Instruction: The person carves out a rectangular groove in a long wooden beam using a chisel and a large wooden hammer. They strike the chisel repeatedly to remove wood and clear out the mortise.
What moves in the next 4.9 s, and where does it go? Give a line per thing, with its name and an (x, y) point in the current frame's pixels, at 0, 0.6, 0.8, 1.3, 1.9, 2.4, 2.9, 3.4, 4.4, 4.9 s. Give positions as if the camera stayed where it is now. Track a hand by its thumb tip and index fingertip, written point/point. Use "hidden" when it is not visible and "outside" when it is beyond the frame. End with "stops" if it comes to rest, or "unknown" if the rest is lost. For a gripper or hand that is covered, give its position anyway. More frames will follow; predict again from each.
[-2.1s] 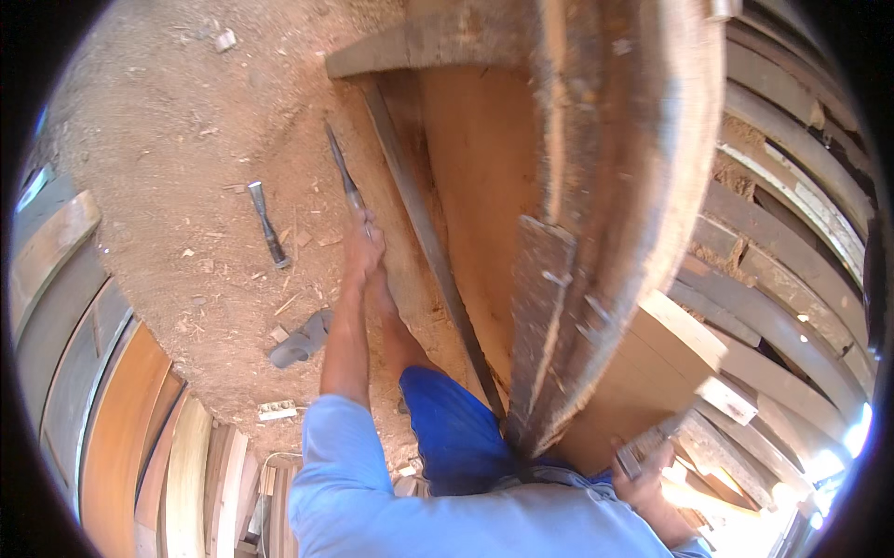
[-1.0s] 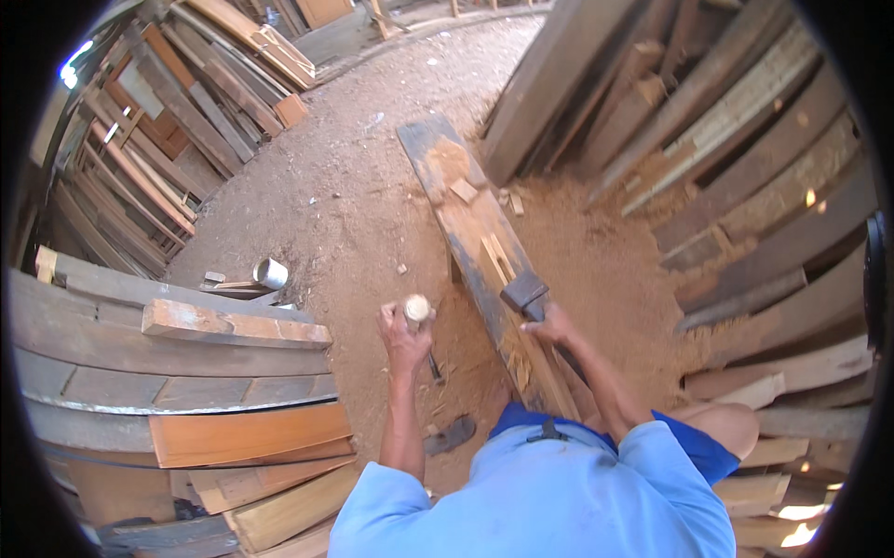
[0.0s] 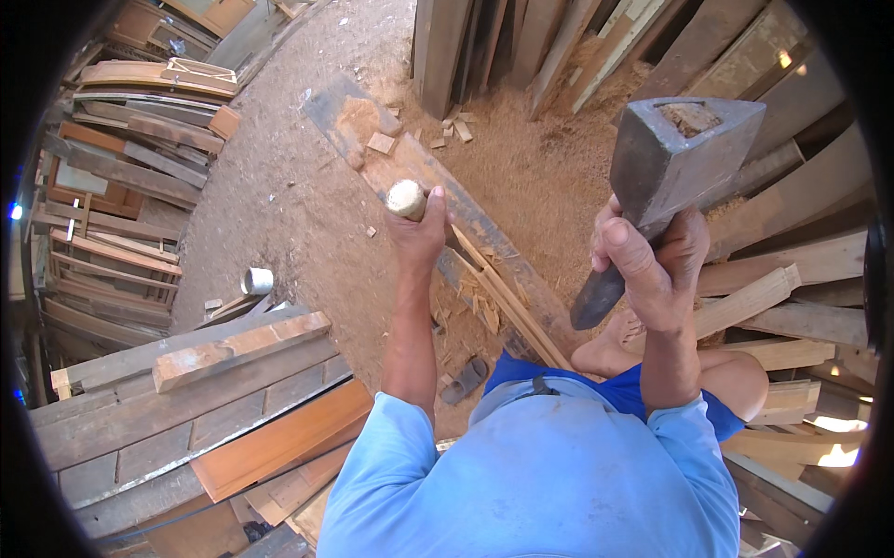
steel axe-like hammer with dark handle: (664, 188) (453, 164) (520, 45) (483, 200) (630, 202) (656, 182) (646, 141) (469, 88) (555, 266) (563, 271)
long chisel with pale wooden handle: (415, 209) (418, 224) (447, 227) (435, 226) (519, 306) (366, 180) (399, 190) (402, 184) (401, 186) (416, 205)
left hand: (435, 190)/(430, 189) (451, 219)/(445, 204) (475, 226)/(468, 210) (468, 222)/(464, 193) (540, 319)/(547, 310) (383, 149)/(366, 146) (422, 169)/(411, 171) (421, 165)/(416, 162) (387, 145)/(384, 153) (403, 170)/(394, 177)
right hand: (612, 218)/(615, 205) (476, 185)/(489, 168) (447, 141)/(466, 108) (513, 226)/(510, 205) (598, 253)/(602, 234) (602, 230)/(611, 206) (582, 191)/(595, 184) (457, 167)/(459, 141) (510, 268)/(523, 266) (513, 269)/(524, 266)

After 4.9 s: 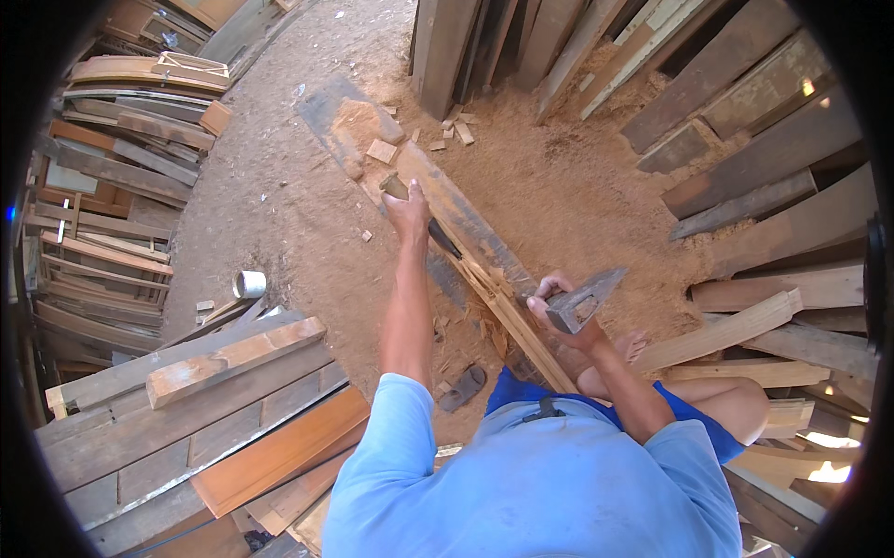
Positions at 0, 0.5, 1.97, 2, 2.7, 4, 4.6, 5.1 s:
steel axe-like hammer with dark handle: (581, 304) (581, 300) (529, 233) (534, 232) (670, 276) (585, 275) (549, 273) (552, 284)
long chisel with pale wooden handle: (422, 218) (405, 239) (480, 258) (476, 254) (513, 311) (425, 305) stops
left hand: (410, 180)/(399, 187) (424, 191)/(418, 196) (505, 250)/(501, 229) (506, 248)/(500, 225) (558, 361)/(556, 355) (512, 282)/(472, 279) (510, 299)/(465, 284) (502, 287)/(474, 280)
right hand: (530, 300)/(541, 298) (533, 297)/(544, 294) (543, 267)/(548, 241) (543, 271)/(547, 241) (622, 307)/(632, 304) (566, 291)/(573, 297) (543, 290)/(548, 287) (535, 308)/(544, 301)

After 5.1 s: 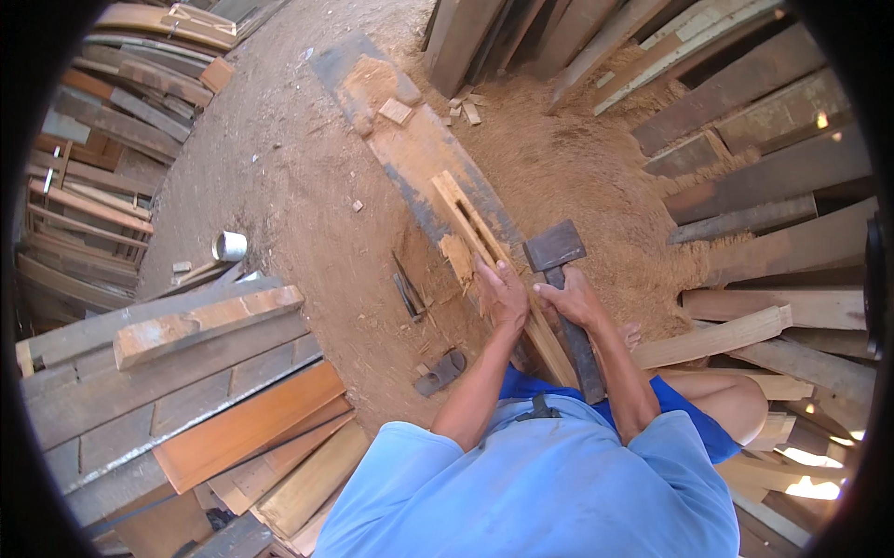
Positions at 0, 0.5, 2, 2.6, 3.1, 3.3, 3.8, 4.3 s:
steel axe-like hammer with dark handle: (557, 265) (539, 276) (612, 312) (609, 313) (538, 287) (522, 279) (550, 269) (656, 172)
long chisel with pale wooden handle: (411, 285) (411, 285) (411, 285) (421, 286) (426, 315) (382, 275) (394, 186) (421, 165)
left hand: (504, 265)/(474, 255) (477, 266)/(481, 251) (428, 306)/(426, 305) (452, 306)/(445, 297) (439, 311)/(426, 304) (392, 268)/(373, 263) (384, 136)/(379, 139) (451, 143)/(434, 139)
right hand: (540, 289)/(547, 283) (526, 306)/(542, 279) (593, 344)/(599, 329) (591, 355)/(586, 333) (531, 316)/(547, 305) (516, 310)/(534, 298) (533, 294)/(546, 282) (627, 199)/(626, 187)

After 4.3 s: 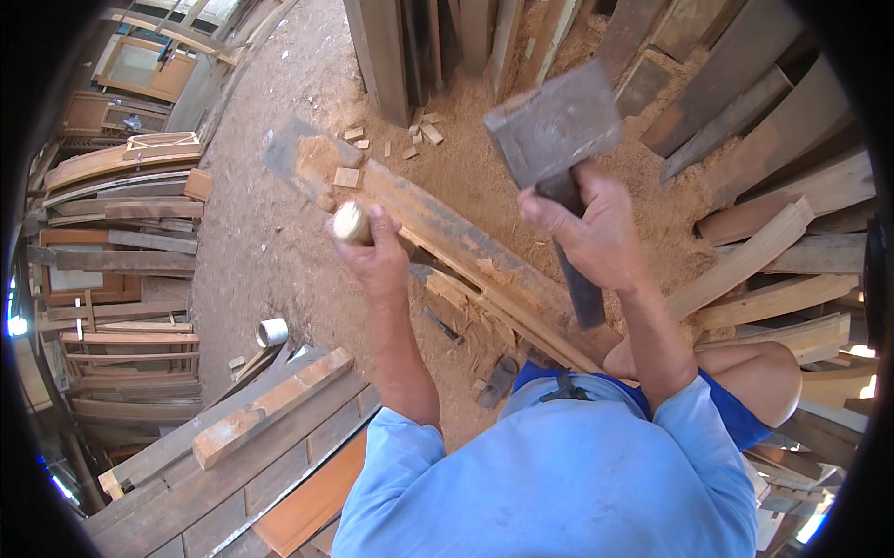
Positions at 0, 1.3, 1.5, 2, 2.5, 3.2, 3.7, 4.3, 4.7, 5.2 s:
steel axe-like hammer with dark handle: (556, 153) (282, 104) (372, 172) (305, 151) (520, 270) (532, 273) (538, 206) (473, 269) (540, 187) (607, 176)
long chisel with pale wooden handle: (369, 232) (369, 215) (376, 226) (367, 221) (384, 229) (392, 236) (390, 256) (448, 293) (542, 345) (386, 256)
left hand: (376, 209)/(364, 210) (369, 192)/(362, 189) (380, 194)/(374, 195) (366, 194)/(362, 194) (363, 199)/(364, 209) (373, 203)/(370, 208) (392, 219)/(389, 228) (478, 275)/(471, 255) (574, 358)/(575, 352) (403, 231)/(398, 227)
right hand: (528, 203)/(534, 183) (324, 154)/(336, 137) (410, 201)/(413, 186) (352, 182)/(361, 162) (488, 295)/(488, 279) (495, 295)/(501, 281) (484, 275)/(493, 229) (490, 292)/(481, 267) (523, 264)/(521, 230) (564, 259)/(553, 212)

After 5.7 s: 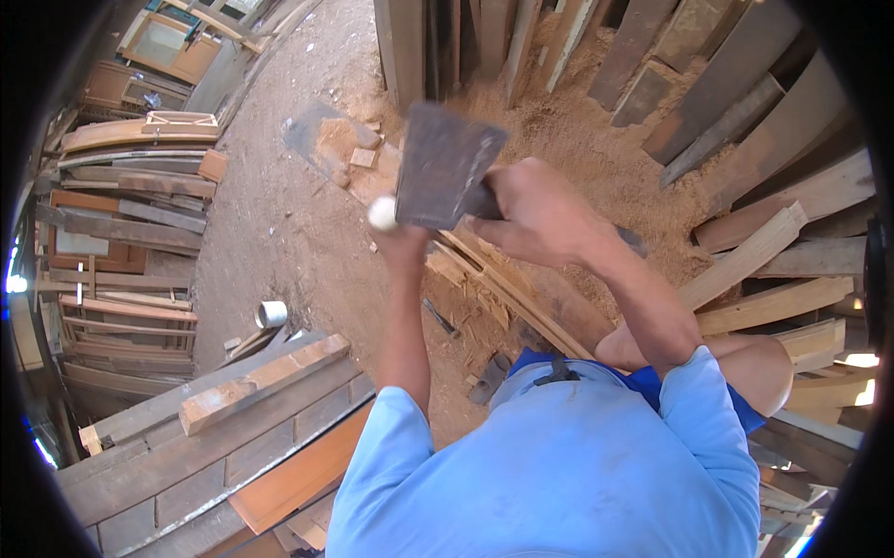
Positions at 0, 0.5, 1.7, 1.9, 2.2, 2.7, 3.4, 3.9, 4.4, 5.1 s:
steel axe-like hammer with dark handle: (461, 179) (537, 104) (451, 200) (479, 181) (599, 168) (611, 209) (523, 264) (586, 291) (571, 300) (560, 294)
long chisel with pale wooden handle: (397, 223) (411, 220) (447, 237) (415, 204) (535, 288) (447, 274) (428, 302) stops
long wooden beam with groove and mortises: (510, 290) (510, 290) (510, 290) (510, 290) (510, 290) (510, 290) (510, 290) (522, 295) (489, 265) (491, 258)
left hand: (420, 195)/(409, 186) (423, 193)/(418, 190) (459, 210)/(457, 207) (427, 201)/(425, 196) (554, 293)/(555, 282) (449, 265)/(440, 263) (463, 318)/(450, 293) (525, 272)/(483, 271) (442, 206)/(418, 205) (482, 244)/(437, 243)
right hand: (486, 224)/(490, 206) (508, 180)/(512, 150) (481, 210)/(479, 195) (493, 242)/(491, 217) (555, 229)/(561, 212) (564, 259)/(577, 248) (513, 301)/(522, 295) (579, 324)/(588, 308) (565, 332)/(576, 308) (549, 327)/(561, 301)

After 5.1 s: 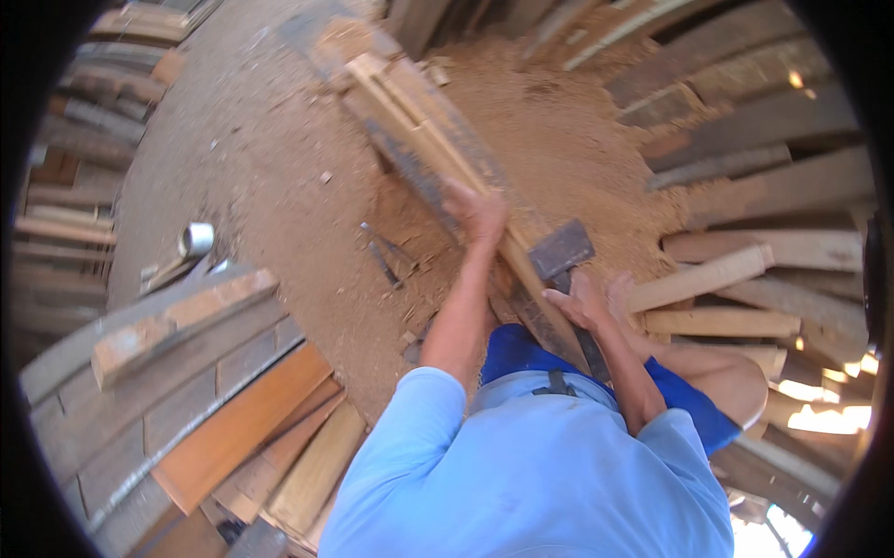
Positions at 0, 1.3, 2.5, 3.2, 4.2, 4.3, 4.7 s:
steel axe-like hammer with dark handle: (562, 262) (577, 251) (514, 244) (534, 250) (641, 367) (646, 368) (710, 383)
long chisel with pale wooden handle: (391, 247) (391, 247) (434, 319) (458, 387) (485, 370) (490, 364) hidden
short chisel with dark handle: (384, 265) (384, 265) (442, 331) (463, 389) (473, 376) (470, 374) (508, 445)
long wooden beam with groove and mortises: (482, 209) (487, 238) stops
left hand: (490, 191)/(437, 177) (413, 285)/(406, 284) (458, 334)/(453, 336) (477, 385)/(471, 383) (480, 366)/(476, 369) (465, 368)/(465, 369) (500, 449)/(499, 424)
right hand: (547, 293)/(559, 269) (563, 270)/(569, 250) (523, 259)/(531, 247) (539, 276)/(542, 258) (625, 375)/(626, 374) (631, 378)/(632, 372) (700, 387)/(698, 372)

